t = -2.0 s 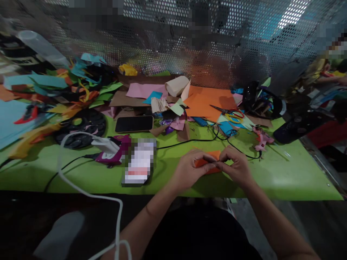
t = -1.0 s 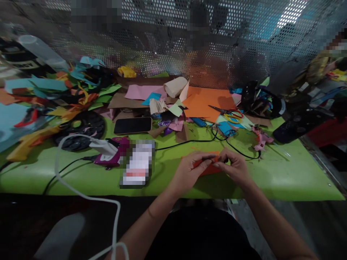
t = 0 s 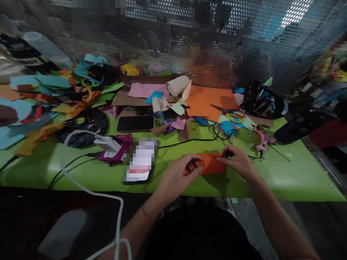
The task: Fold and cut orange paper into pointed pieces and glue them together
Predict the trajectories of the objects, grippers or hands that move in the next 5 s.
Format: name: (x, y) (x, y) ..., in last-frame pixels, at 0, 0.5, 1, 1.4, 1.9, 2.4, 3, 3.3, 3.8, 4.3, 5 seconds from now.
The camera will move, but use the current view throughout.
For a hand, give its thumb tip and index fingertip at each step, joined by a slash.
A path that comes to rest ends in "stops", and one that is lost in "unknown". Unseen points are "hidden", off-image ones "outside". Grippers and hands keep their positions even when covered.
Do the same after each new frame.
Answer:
small creased orange paper square: (206, 164) (204, 146) (214, 162) (213, 158) (208, 159) (207, 168) (208, 171) (211, 173) (214, 155) (218, 143) (214, 150)
left hand: (201, 167)/(201, 164) (202, 161)/(204, 160) (200, 165)/(204, 171) (202, 164)/(204, 158) (193, 157)/(195, 155) (187, 160)/(194, 158) (192, 164)/(194, 162) (209, 165)/(205, 159) (206, 150)/(205, 149) (216, 132)/(213, 138) (214, 137)/(213, 142)
right hand: (217, 157)/(222, 157) (211, 176)/(211, 177) (220, 150)/(224, 133) (224, 144)/(228, 142) (223, 155)/(221, 150) (227, 158)/(219, 156) (231, 167)/(219, 161) (230, 166)/(218, 162) (226, 142)/(224, 133) (222, 127)/(223, 129) (225, 128)/(227, 133)

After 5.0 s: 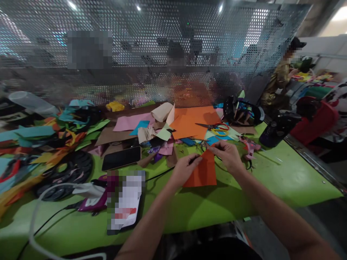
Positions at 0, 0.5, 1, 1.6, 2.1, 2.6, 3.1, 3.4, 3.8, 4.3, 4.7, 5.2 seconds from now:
small creased orange paper square: (203, 172) (204, 174) (201, 179) (203, 179) (201, 181) (212, 157) (215, 154) (213, 155) (206, 149) (208, 150) (206, 153) (207, 155)
left hand: (201, 158)/(201, 163) (202, 159)/(201, 166) (200, 160)/(203, 163) (202, 159)/(203, 164) (201, 160)/(202, 164) (195, 157)/(194, 165) (191, 154)/(189, 160) (192, 155)/(192, 161) (190, 153)/(191, 157) (191, 155)/(192, 158) (191, 153)/(194, 155) (190, 154)/(194, 152)
right hand: (208, 147)/(212, 151) (208, 149)/(210, 151) (202, 156)/(206, 157) (206, 152)/(208, 154) (205, 153)/(207, 154) (223, 137)/(226, 139) (228, 135)/(231, 137) (226, 136)/(229, 139) (221, 140)/(223, 133) (211, 148)/(210, 148) (207, 153)/(205, 151) (205, 154)/(203, 152)

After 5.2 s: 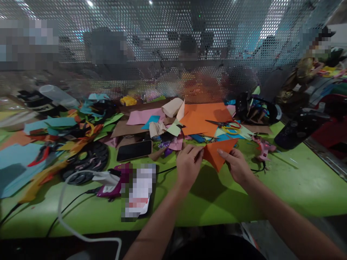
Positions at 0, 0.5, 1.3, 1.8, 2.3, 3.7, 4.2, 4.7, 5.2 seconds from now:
left hand: (201, 150)/(204, 149) (203, 152)/(208, 147) (208, 154)/(211, 146) (209, 155)/(212, 147) (209, 155)/(213, 148) (204, 156)/(209, 144) (206, 156)/(208, 144) (201, 155)/(205, 140) (203, 154)/(206, 144)
right hand: (217, 151)/(215, 149) (213, 154)/(214, 150) (213, 152)/(215, 150) (213, 152)/(214, 149) (212, 152)/(215, 151) (217, 150)/(218, 151) (222, 145)/(222, 145) (220, 145)/(221, 136) (217, 146)/(219, 147)

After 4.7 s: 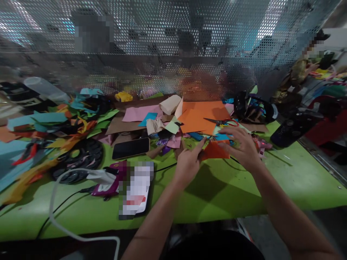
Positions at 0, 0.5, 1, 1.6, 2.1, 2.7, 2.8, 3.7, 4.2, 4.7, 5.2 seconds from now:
left hand: (200, 153)/(204, 138) (202, 152)/(205, 142) (202, 152)/(203, 148) (196, 148)/(203, 146) (205, 152)/(207, 155) (202, 149)/(204, 152) (202, 149)/(204, 150) (203, 149)/(205, 149) (202, 148)/(202, 154) (201, 147)/(200, 152) (201, 147)/(200, 150)
right hand: (220, 143)/(220, 133) (217, 143)/(218, 144) (222, 141)/(223, 142) (223, 142)/(223, 143) (220, 146)/(220, 147) (224, 143)/(224, 145) stops

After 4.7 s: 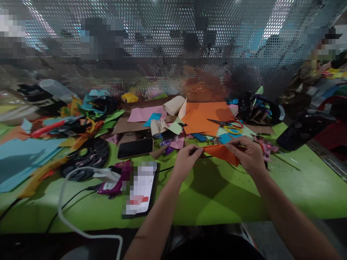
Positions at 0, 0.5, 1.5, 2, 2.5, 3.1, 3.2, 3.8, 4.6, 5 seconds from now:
left hand: (204, 149)/(203, 153) (204, 148)/(203, 151) (207, 151)/(208, 156) (205, 152)/(206, 157) (202, 151)/(202, 153) (201, 149)/(202, 157) (203, 149)/(203, 158) (206, 151)/(204, 160) (206, 151)/(202, 160) (204, 150)/(202, 152)

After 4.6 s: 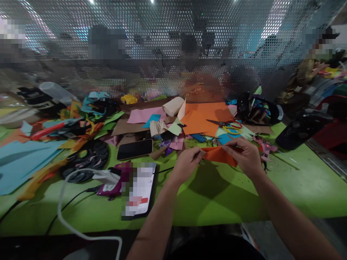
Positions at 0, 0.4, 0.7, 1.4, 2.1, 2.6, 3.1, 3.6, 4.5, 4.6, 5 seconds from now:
small creased orange paper square: (220, 155) (219, 157) (218, 160) (219, 161) (220, 160) (219, 164) (218, 159) (218, 164) (221, 161) stops
left hand: (205, 151)/(202, 160) (203, 151)/(201, 153) (209, 155)/(210, 152) (208, 156)/(209, 157) (202, 151)/(204, 153) (209, 155)/(210, 155) (207, 154)/(208, 158) (209, 156)/(210, 161) (212, 153)/(212, 157) (212, 154)/(212, 158) (211, 154)/(211, 160)
right hand: (224, 146)/(225, 149) (222, 148)/(223, 151) (219, 150)/(220, 153) (217, 153)/(217, 153) (219, 151)/(220, 152) (217, 153)/(217, 155) (218, 151)/(216, 152) (216, 153)/(214, 154) (220, 154)/(219, 151) (221, 153)/(220, 152) (219, 154)/(217, 154)

